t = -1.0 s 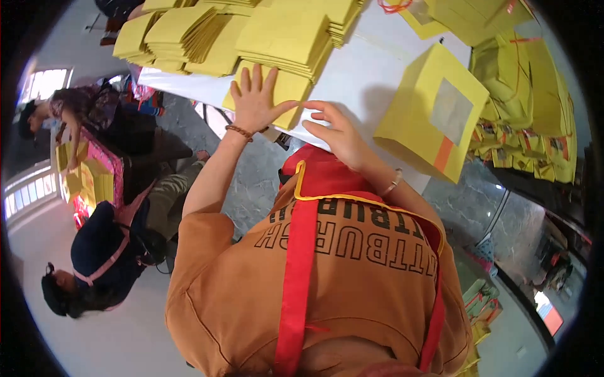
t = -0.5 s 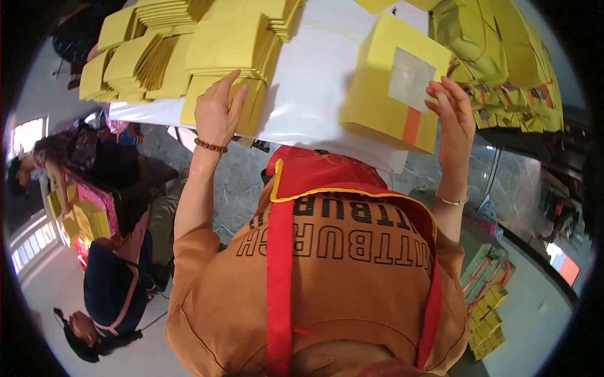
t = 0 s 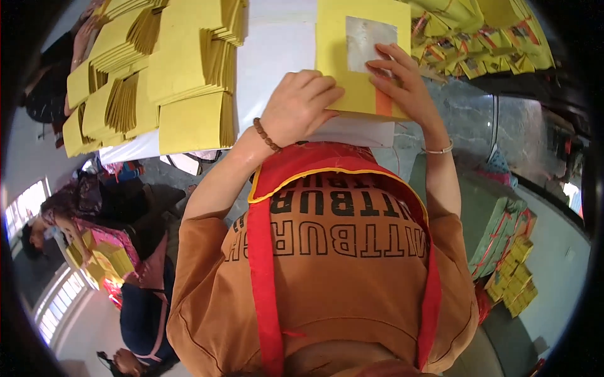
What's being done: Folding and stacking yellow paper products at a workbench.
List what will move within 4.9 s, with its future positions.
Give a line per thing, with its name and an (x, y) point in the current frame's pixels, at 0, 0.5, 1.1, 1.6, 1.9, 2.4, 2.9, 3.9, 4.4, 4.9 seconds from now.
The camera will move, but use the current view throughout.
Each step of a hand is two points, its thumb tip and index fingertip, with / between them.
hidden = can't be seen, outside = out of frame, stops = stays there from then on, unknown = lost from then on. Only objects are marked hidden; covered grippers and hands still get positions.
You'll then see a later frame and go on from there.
thin bunch of yellow foil-printed sheets: hidden hidden (367, 53) (366, 52) (367, 52) (368, 51) (367, 51) (368, 50) (370, 50) (365, 89)
left hand: (334, 113)/(342, 90) (336, 91)/(334, 90) (329, 84)/(328, 83) (326, 73)/(322, 78) (323, 73)/(322, 81) (337, 105)/(371, 98) (343, 118)/(363, 91) (346, 89)/(350, 83) (336, 85)/(342, 48) (316, 104)/(338, 92)
right hand: (379, 78)/(375, 65) (422, 63)/(393, 74) (428, 64)/(392, 72) (389, 94)/(387, 62) (391, 90)/(387, 62) (393, 83)/(388, 72) (396, 89)/(389, 74) (407, 83)/(391, 71) (395, 84)/(393, 68) (397, 113)/(393, 101)

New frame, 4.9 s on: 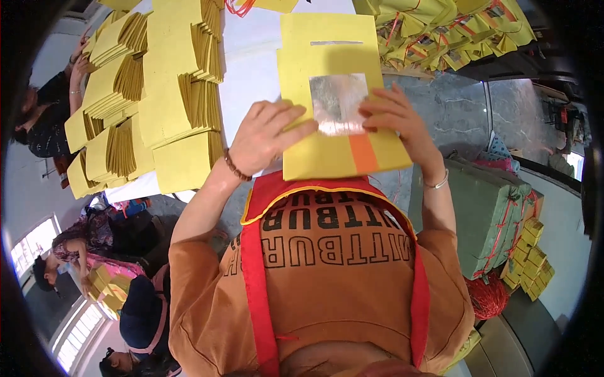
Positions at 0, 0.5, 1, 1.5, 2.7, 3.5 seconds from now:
thin bunch of yellow foil-printed sheets: (338, 111) (337, 106) (334, 88) (333, 90) (330, 88) (330, 93)
left hand: (293, 134)/(312, 119) (303, 134)/(309, 120) (296, 99)/(291, 108) (294, 98)/(288, 107) (341, 113)/(348, 87) (321, 101)/(324, 69)
right hand: (375, 128)/(368, 118) (366, 142)/(363, 129) (364, 107)/(370, 84) (363, 107)/(364, 92) (362, 101)/(362, 86) (326, 122)/(330, 85)

